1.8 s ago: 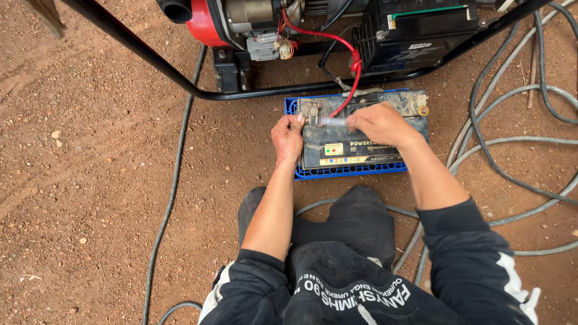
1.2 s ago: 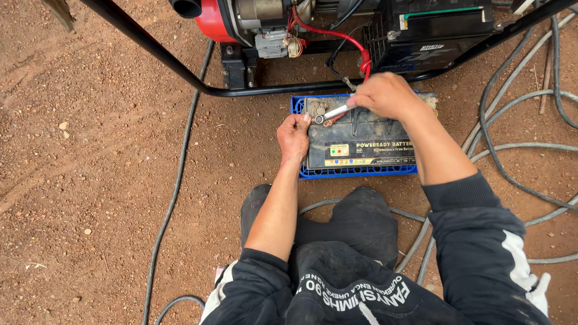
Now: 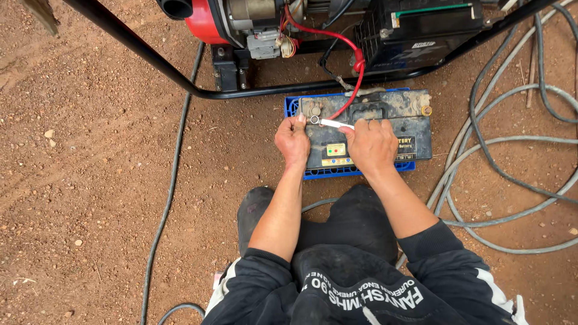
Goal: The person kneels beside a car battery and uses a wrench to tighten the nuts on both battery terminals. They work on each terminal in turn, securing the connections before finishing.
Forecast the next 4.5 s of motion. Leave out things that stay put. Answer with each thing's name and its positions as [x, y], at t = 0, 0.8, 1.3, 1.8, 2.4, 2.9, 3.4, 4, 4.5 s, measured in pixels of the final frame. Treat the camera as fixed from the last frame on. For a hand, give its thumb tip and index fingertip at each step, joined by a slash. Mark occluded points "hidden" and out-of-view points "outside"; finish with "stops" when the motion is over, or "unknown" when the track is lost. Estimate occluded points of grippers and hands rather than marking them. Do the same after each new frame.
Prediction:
silver combination wrench: [341, 125] [343, 126] [340, 127] [341, 129] [341, 128] [340, 128] [342, 127] [343, 113] [343, 100]
left hand: [301, 117]/[303, 122] [332, 115]/[308, 97] [330, 114]/[306, 99] [328, 112]/[308, 100] [329, 111]/[309, 99] [329, 112]/[308, 99] [309, 127]/[310, 95] [315, 121]/[310, 102] [317, 121]/[309, 101]
right hand: [342, 128]/[360, 134] [341, 130]/[359, 133] [338, 129]/[358, 136] [338, 129]/[358, 137] [338, 129]/[357, 138] [338, 128]/[357, 136] [349, 129]/[357, 124] [347, 115]/[352, 121] [339, 91]/[345, 96]

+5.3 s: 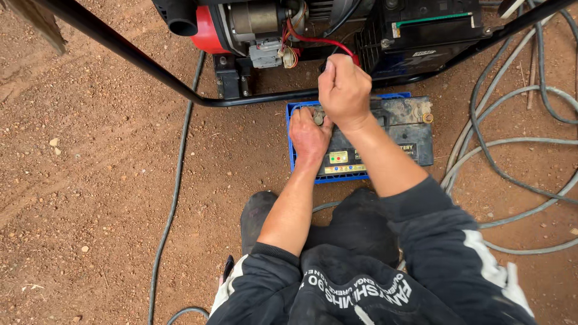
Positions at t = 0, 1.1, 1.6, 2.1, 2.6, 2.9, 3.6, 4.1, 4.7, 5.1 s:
silver combination wrench: hidden [328, 63] [329, 90] [356, 91] [485, 129] [436, 112] [456, 100] [452, 144] [452, 138] [452, 126]
grey battery cable: [355, 93] [355, 93] [355, 93] [355, 93] [355, 93] [349, 94] [372, 106] [340, 101] stops
dusty black car battery: [368, 136] [368, 136] [368, 136] [368, 136] [383, 129] [369, 138] stops
left hand: [328, 117]/[313, 113] [329, 122]/[311, 110] [326, 124]/[314, 116] [324, 120]/[312, 111] [344, 101]/[345, 89] [360, 97]/[355, 90] [442, 95]/[443, 58] [399, 118]/[415, 114] [407, 119]/[416, 115] [401, 123]/[414, 114]
right hand: [329, 61]/[328, 60] [328, 32]/[330, 41] [326, 29]/[323, 40] [351, 38]/[349, 57] [563, 119]/[524, 122] [425, 115]/[420, 104] [431, 84]/[430, 86] [439, 115]/[433, 115] [430, 122]/[432, 111] [430, 122]/[436, 120]

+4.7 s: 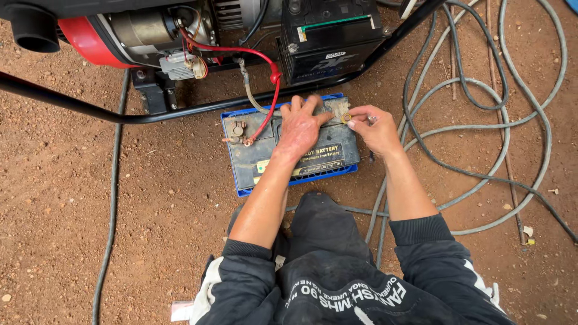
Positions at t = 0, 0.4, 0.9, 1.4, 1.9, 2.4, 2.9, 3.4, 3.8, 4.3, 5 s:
silver combination wrench: [371, 135] [368, 124] [363, 118] [373, 115] [359, 122] [381, 132] [376, 113] [365, 105] [341, 84] [316, 97] [372, 131]
left hand: [322, 121]/[331, 116] [320, 125]/[331, 115] [326, 124]/[325, 121] [324, 125]/[331, 119] [328, 125]/[329, 121] [330, 124]/[333, 118] [331, 125]/[334, 118] [329, 124]/[335, 117] [330, 125]/[335, 118] [326, 113]/[332, 100] [329, 125]/[330, 119]
right hand: [350, 121]/[351, 110] [348, 122]/[354, 119] [344, 116]/[354, 116] [352, 106]/[360, 109] [343, 112]/[354, 114] [375, 92]/[371, 94] [408, 102]/[403, 100] [398, 78]/[391, 80] [330, 53]/[329, 59] [295, 89]/[307, 84] [342, 113]/[353, 115]

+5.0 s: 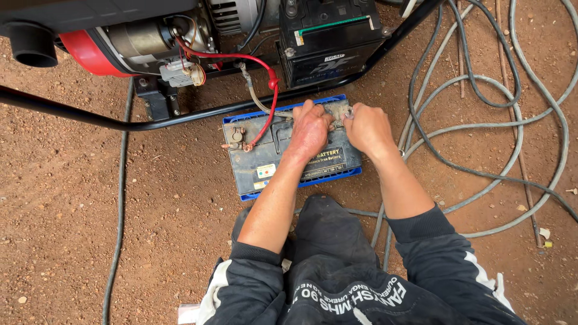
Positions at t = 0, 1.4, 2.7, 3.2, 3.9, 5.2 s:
silver combination wrench: [375, 134] [367, 136] [369, 124] [364, 105] [371, 101] [351, 126]
left hand: [330, 128]/[331, 122] [329, 127]/[332, 121] [336, 125]/[351, 116] [335, 125]/[348, 116] [335, 126]/[342, 111] [334, 126]/[330, 120]
right hand: [343, 116]/[354, 118] [341, 119]/[351, 118] [408, 118]/[406, 116] [377, 83]/[377, 84] [370, 70]/[364, 82] [342, 122]/[351, 118]

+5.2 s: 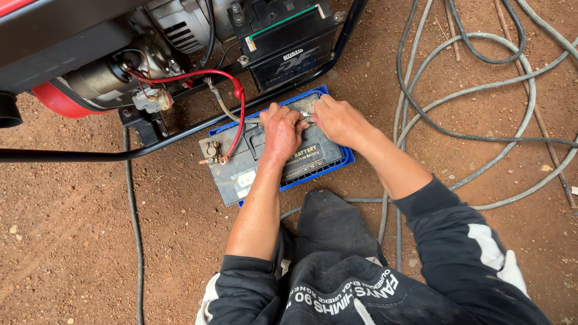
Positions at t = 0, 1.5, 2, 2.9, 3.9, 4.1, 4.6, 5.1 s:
silver combination wrench: [323, 120] [343, 121] [343, 114] [344, 114] [342, 114] [337, 111] [355, 88] [338, 102]
right hand: [313, 118]/[321, 112] [325, 109]/[326, 110] [325, 116]/[324, 115] [326, 118]/[324, 117] [327, 114]/[327, 120] [342, 101]/[326, 113] [371, 71]/[378, 70] [351, 107]/[349, 110]

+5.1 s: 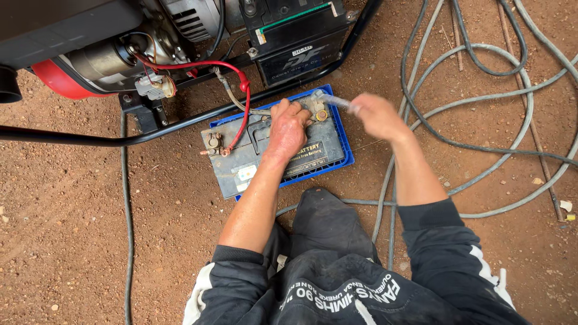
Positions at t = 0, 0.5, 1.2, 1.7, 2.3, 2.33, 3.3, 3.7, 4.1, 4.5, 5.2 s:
silver combination wrench: [343, 103] [345, 99] [346, 102] [318, 144] [330, 118] [335, 121] [350, 124] [318, 145] [347, 114] [338, 98] [344, 128]
left hand: [309, 122]/[310, 116] [308, 123]/[323, 107] [312, 120]/[322, 108] [310, 122]/[307, 119] [309, 120]/[307, 118] [310, 120]/[308, 117] [311, 122]/[315, 108] [310, 122]/[313, 113] [312, 122]/[315, 108] [304, 123]/[322, 107] [311, 121]/[313, 112]
right hand: [356, 109]/[354, 111] [348, 100]/[358, 95] [347, 103]/[356, 101] [311, 193]/[307, 176] [335, 133]/[333, 122] [342, 128]/[343, 124] [356, 125]/[365, 132] [313, 151]/[310, 152] [348, 113]/[361, 118] [338, 97]/[347, 93] [342, 126]/[354, 135]

